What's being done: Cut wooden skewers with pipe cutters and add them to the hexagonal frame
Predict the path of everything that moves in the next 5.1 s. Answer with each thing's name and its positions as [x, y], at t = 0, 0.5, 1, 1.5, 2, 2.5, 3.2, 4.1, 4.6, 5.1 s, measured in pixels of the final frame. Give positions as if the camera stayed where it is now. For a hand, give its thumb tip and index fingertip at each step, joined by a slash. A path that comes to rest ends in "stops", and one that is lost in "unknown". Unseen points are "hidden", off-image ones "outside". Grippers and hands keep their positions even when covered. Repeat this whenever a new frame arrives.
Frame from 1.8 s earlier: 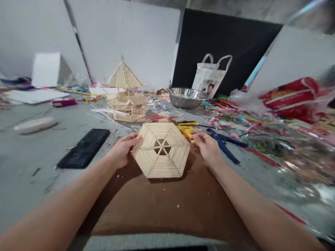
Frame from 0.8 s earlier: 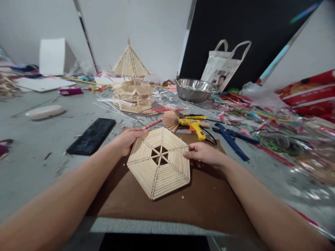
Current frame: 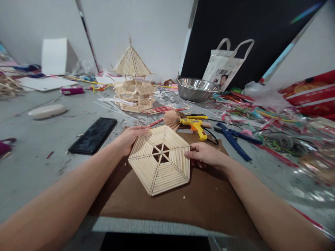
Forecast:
hexagonal wooden stick frame: [160, 160] [163, 152] [173, 149] [178, 148] [172, 126] [178, 129] [210, 111] [169, 135] [172, 137] [175, 140]
left hand: [150, 132]/[152, 128] [149, 130]/[152, 125] [152, 133]/[156, 127] [159, 139]/[162, 135] [151, 129]/[155, 125] [159, 131]/[159, 136] [143, 124]/[142, 124] [153, 132]/[158, 126] [156, 138]/[159, 130] [157, 140]/[161, 131]
right hand: [184, 153]/[186, 157] [185, 145]/[186, 147] [195, 133]/[190, 132] [201, 129]/[197, 132] [202, 130]/[191, 126] [198, 136]/[195, 130] [216, 123]/[220, 115] [189, 148]/[178, 140] [193, 140]/[187, 134] [193, 140]/[191, 140]

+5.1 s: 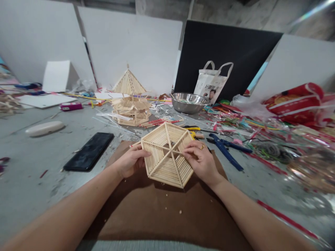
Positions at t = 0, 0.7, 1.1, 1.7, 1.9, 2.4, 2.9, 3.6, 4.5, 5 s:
hexagonal wooden stick frame: [169, 154] [166, 145] [165, 145] [165, 147] [165, 148] [164, 144] [160, 152] [159, 163] [160, 173] [160, 173]
left hand: [152, 155]/[155, 145] [148, 150]/[150, 142] [148, 150]/[150, 142] [151, 149]/[153, 143] [150, 150]/[153, 142] [146, 146]/[150, 139] [145, 147]/[148, 139] [135, 155]/[148, 147] [157, 166]/[160, 149] [162, 171]/[163, 154]
right hand: [185, 153]/[183, 153] [191, 145]/[194, 134] [187, 148]/[186, 147] [187, 149]/[185, 148] [187, 148]/[185, 150] [188, 148]/[185, 146] [183, 161]/[179, 153] [187, 165]/[175, 160] [176, 164]/[171, 151] [170, 173]/[165, 155]

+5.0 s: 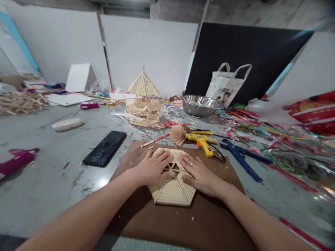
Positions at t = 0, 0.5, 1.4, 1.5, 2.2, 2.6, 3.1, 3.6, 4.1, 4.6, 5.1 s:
red and clear plastic wrapper: [159, 138] [159, 138] [159, 138] [159, 138] [154, 139] [153, 133] [186, 149] [188, 153] [187, 153] [183, 159] [181, 151]
left hand: [175, 175]/[176, 157] [174, 174]/[174, 156] [166, 157]/[167, 154] [157, 148]/[157, 144] [142, 144]/[141, 144] [141, 138]/[140, 132] [168, 153]/[171, 154] [167, 156]/[163, 163] [170, 157]/[164, 165] [174, 161]/[168, 169] [164, 153]/[161, 158]
right hand: [183, 178]/[178, 159] [183, 176]/[178, 158] [192, 160]/[188, 159] [194, 160]/[189, 159] [195, 160]/[191, 158] [188, 156]/[187, 158] [199, 143]/[193, 143] [204, 147]/[200, 147] [199, 150]/[195, 151] [189, 157]/[185, 159] [215, 141]/[206, 145]

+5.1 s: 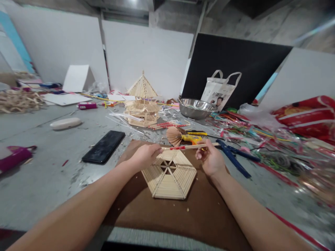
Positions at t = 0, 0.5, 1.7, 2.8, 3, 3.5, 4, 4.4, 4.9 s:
red and clear plastic wrapper: [177, 148] [154, 135] hidden hidden hidden [159, 137] stops
wooden skewer: [194, 146] [201, 139] [179, 151] [154, 126] [145, 126] [145, 108] [146, 108] hidden hidden
wooden skewer: [196, 146] [203, 141] [184, 149] [190, 146] [188, 147] [183, 149] [180, 150] [178, 151] [177, 151]
left hand: [161, 150]/[159, 155] [138, 136]/[137, 141] [163, 153]/[164, 151] [150, 136]/[148, 142] [148, 133]/[148, 138] [147, 117]/[146, 118] stops
right hand: [208, 139]/[200, 143] [225, 138]/[216, 140] [193, 148]/[186, 147] [196, 145]/[194, 145] [196, 145]/[193, 146] [194, 145]/[191, 146] [192, 146]/[189, 147] [190, 147]/[188, 148] [189, 147]/[186, 149]

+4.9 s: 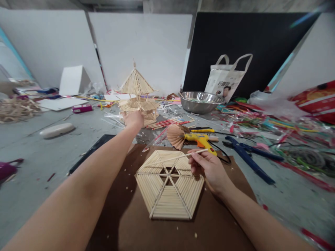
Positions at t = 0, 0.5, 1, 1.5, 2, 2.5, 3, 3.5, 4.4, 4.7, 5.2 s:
wooden skewer: [177, 158] [178, 157] [178, 157] [177, 157] [178, 157] [179, 158] [179, 157] [179, 157] [182, 156] [184, 157] [200, 147]
left hand: [143, 115]/[140, 118] [143, 118]/[140, 120] [144, 118]/[141, 119] [144, 119]/[142, 120] [143, 119]/[141, 121] [144, 119]/[141, 120] [144, 119]/[142, 120] [143, 114]/[141, 117] [143, 113]/[141, 114] [144, 113]/[143, 114] [149, 114]/[149, 115]
right hand: [192, 153]/[189, 154] [193, 153]/[190, 154] [192, 153]/[190, 154] [192, 153]/[190, 154] [192, 153]/[190, 154] [191, 152]/[189, 155] [192, 153]/[190, 155] [192, 153]/[190, 155] [193, 153]/[190, 154] [195, 151]/[192, 153] [202, 151]/[199, 147]

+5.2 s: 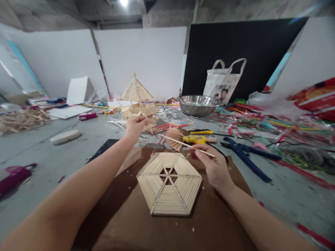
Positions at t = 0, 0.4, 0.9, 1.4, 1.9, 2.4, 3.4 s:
wooden skewer: [148, 122] [151, 133] [160, 145] [162, 143] stops
wooden skewer: [187, 145] [174, 148] [178, 152] stops
blue pipe cutter: [247, 154] [247, 154] [247, 154] [247, 154] [240, 148] [239, 148] [236, 147]
left hand: [149, 119]/[148, 120] [153, 138]/[151, 139] [157, 157]/[155, 161] stops
right hand: [196, 151]/[194, 148] [185, 160]/[178, 154] [194, 154]/[190, 152] [221, 147]/[222, 144] [232, 150]/[236, 148] [236, 154]/[242, 150] [236, 148]/[240, 143]

